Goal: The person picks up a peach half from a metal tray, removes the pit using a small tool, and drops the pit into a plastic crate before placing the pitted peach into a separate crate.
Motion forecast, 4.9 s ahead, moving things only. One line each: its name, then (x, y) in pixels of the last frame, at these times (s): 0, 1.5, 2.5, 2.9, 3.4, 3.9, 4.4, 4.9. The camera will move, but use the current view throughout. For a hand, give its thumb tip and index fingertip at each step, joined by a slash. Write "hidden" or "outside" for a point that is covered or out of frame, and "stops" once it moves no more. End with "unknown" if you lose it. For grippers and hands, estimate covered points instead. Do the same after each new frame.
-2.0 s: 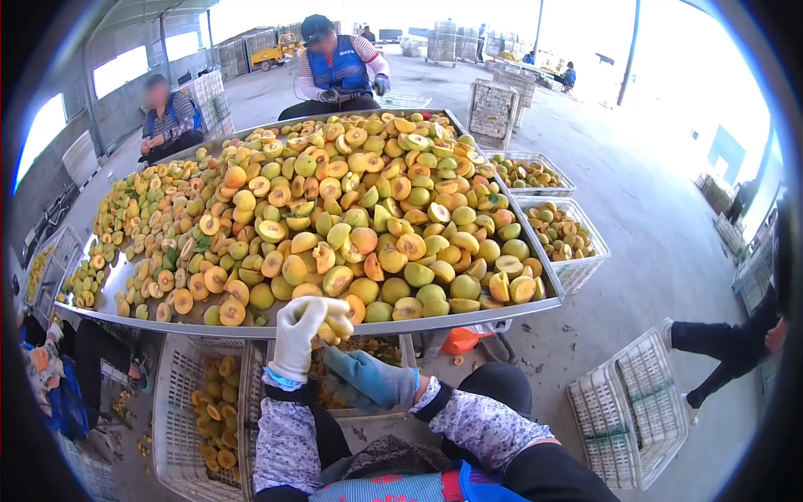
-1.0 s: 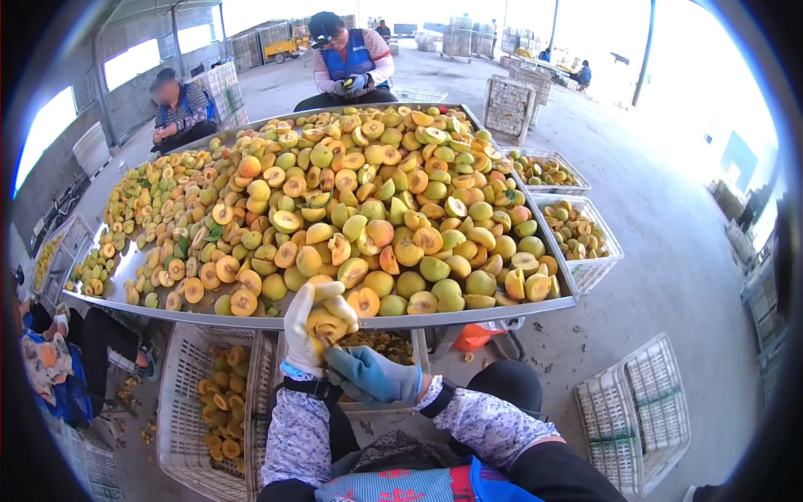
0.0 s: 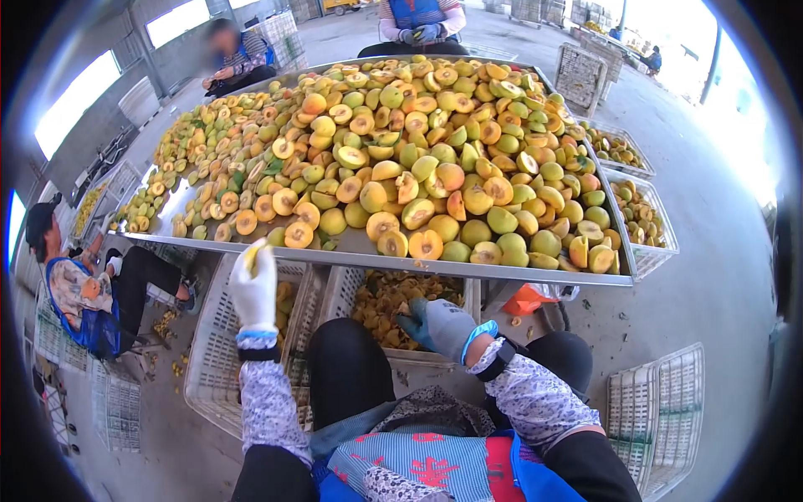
small metal pitting tool: (403, 310) (405, 237) (391, 266) (396, 278) (399, 279) (399, 282) (389, 293) (396, 284)
yellow peach half: (356, 215) (396, 231) (389, 257) (398, 268) (400, 268) (399, 269) (366, 253) hidden
left hand: (263, 250)/(262, 243) (368, 209)/(410, 199) (361, 221)/(391, 230) (393, 219)/(412, 258) (380, 222)/(409, 251) (376, 223)/(408, 246) (335, 217)/(361, 229) (361, 229)/(354, 201)
right hand: (402, 320)/(409, 316) (402, 256)/(399, 263) (389, 281)/(386, 292) (403, 283)/(406, 326) (401, 283)/(403, 320) (397, 290)/(400, 321) (398, 302)/(406, 334) (401, 308)/(409, 308)

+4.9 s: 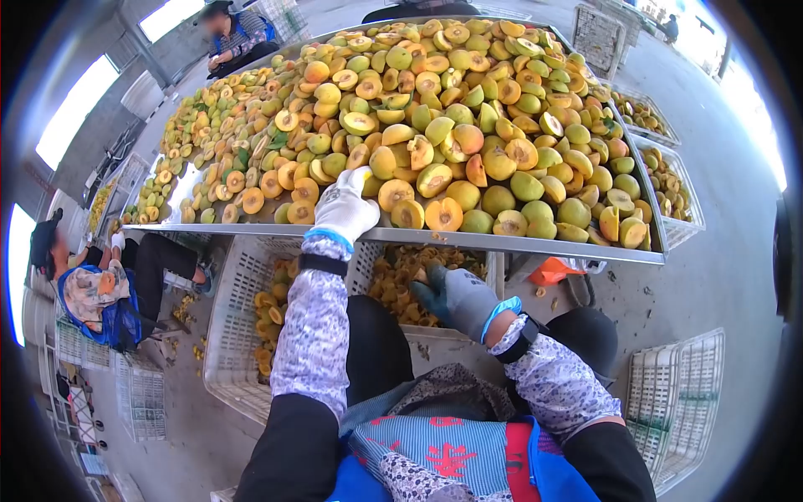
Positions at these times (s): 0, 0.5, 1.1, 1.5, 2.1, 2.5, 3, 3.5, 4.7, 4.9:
small metal pitting tool: (411, 261) (419, 251) (418, 222) (420, 226) (421, 240) (421, 250) (425, 250) (419, 239) hidden hidden
yellow-green peach half: (357, 181) (349, 178) (411, 213) (416, 212) (407, 221) (410, 233) (417, 233) (419, 228) (412, 237) (413, 237)
left hand: (372, 200)/(363, 169) (372, 175)/(354, 155) (371, 186)/(415, 178) (387, 187)/(419, 172) (380, 187)/(414, 182) (380, 193)/(416, 191) (392, 185)/(424, 198) (396, 188)/(433, 201) (411, 192)/(432, 228) (397, 190)/(431, 218)
right hand: (418, 285)/(427, 285) (413, 260)/(421, 263) (415, 244)/(420, 246) (417, 248)/(421, 250) (414, 254)/(429, 251) (417, 265)/(428, 257) (414, 268)/(415, 259) (417, 249)/(417, 283) (421, 257)/(423, 295) (417, 256)/(425, 298)

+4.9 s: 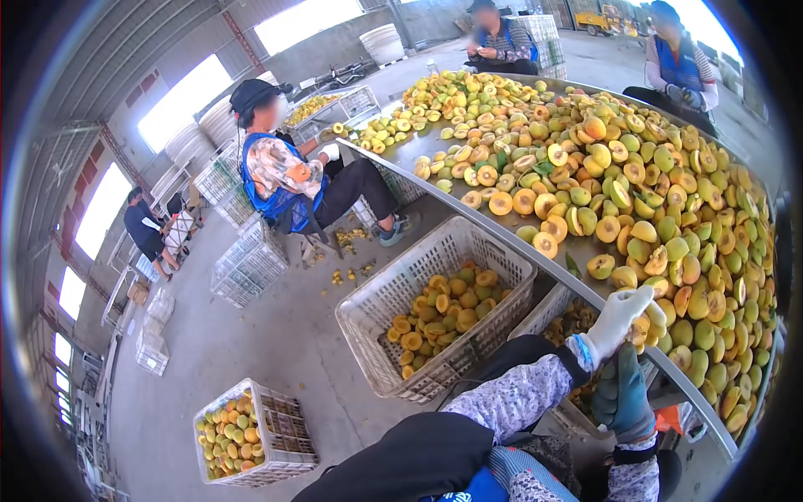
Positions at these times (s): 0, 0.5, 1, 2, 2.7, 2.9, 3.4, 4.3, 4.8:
small metal pitting tool: hidden (609, 343) (632, 334) (682, 311) (645, 319) (639, 324) (633, 333) (636, 341) (623, 340)
yellow-green peach half: (640, 328) (622, 323) (507, 238) hidden hidden hidden hidden hidden hidden
yellow-green peach half: (601, 266) (601, 266) (601, 266) (663, 296) (651, 312) (648, 318) (647, 324) (642, 333) (628, 328)
left hand: (650, 286)/(656, 321) (624, 273)/(640, 306) (532, 243)/(515, 239) (664, 301)/(669, 297) (655, 300)/(663, 288) (660, 314)/(654, 281) (655, 281)/(668, 301) (658, 294)/(668, 316) (637, 282)/(656, 301)
right hand: (630, 342)/(613, 377) (601, 355)/(592, 363) (612, 366)/(618, 373) (669, 325)/(659, 329) (639, 332)/(629, 336) (632, 339)/(625, 343) (627, 345)/(618, 343) (641, 350)/(621, 387) (623, 349)/(603, 385)

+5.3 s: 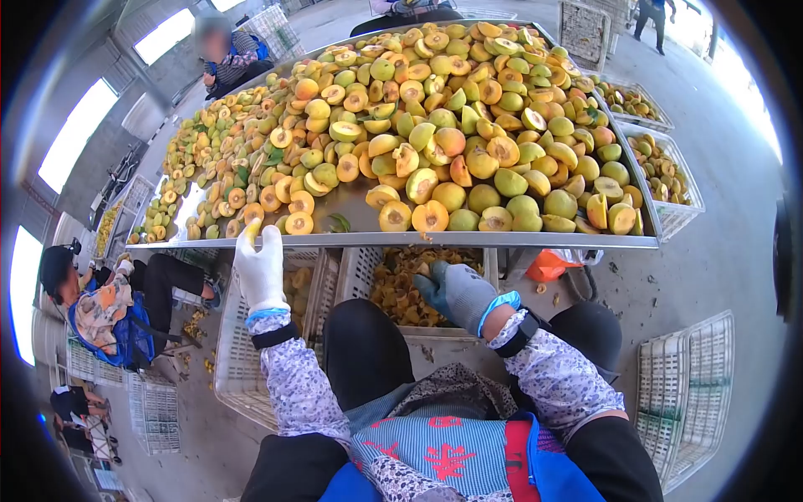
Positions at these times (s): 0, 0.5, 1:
small metal pitting tool: (422, 270) (414, 260) (412, 212)
yellow peach half: (383, 197) (374, 177) (390, 203)
left hand: (266, 227)/(256, 224) (393, 181)/(385, 180) (359, 179)/(398, 168)
right hand: (418, 282)/(431, 284) (411, 272)/(423, 270) (412, 232)/(415, 240)

